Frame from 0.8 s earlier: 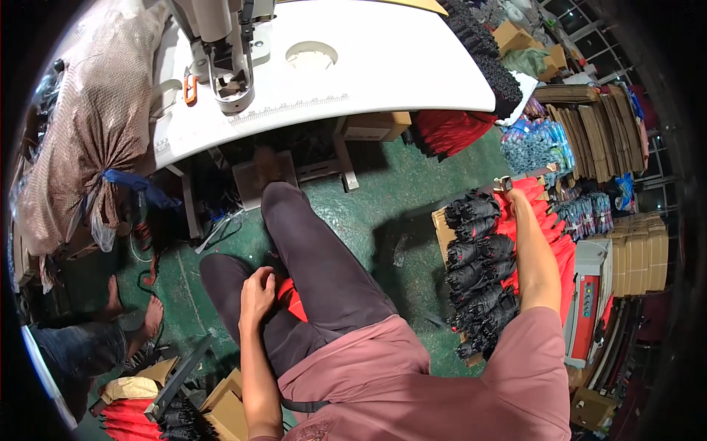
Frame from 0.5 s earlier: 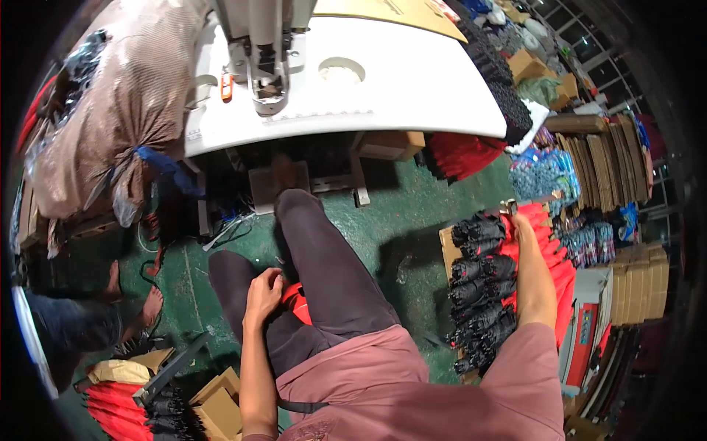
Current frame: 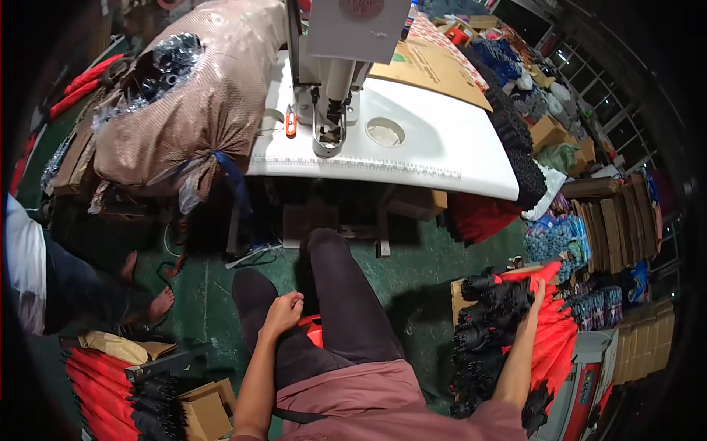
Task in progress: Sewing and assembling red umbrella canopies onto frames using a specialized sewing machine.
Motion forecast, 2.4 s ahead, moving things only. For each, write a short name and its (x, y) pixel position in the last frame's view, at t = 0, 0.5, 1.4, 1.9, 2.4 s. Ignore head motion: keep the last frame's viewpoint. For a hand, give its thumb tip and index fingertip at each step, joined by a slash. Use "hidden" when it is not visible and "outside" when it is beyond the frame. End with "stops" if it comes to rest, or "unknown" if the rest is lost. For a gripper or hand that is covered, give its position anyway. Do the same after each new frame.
pair of folded red umbrellas: (521, 277) (548, 209) (243, 200) (265, 199) (262, 195)
left hand: (299, 301)/(300, 298) (370, 296)/(371, 269) (289, 288)/(278, 253) (306, 299)/(295, 263) (321, 309)/(304, 268)
right hand: (539, 279)/(530, 278) (474, 312)/(520, 274) (305, 307)/(310, 241) (319, 294)/(303, 256) (298, 292)/(290, 257)

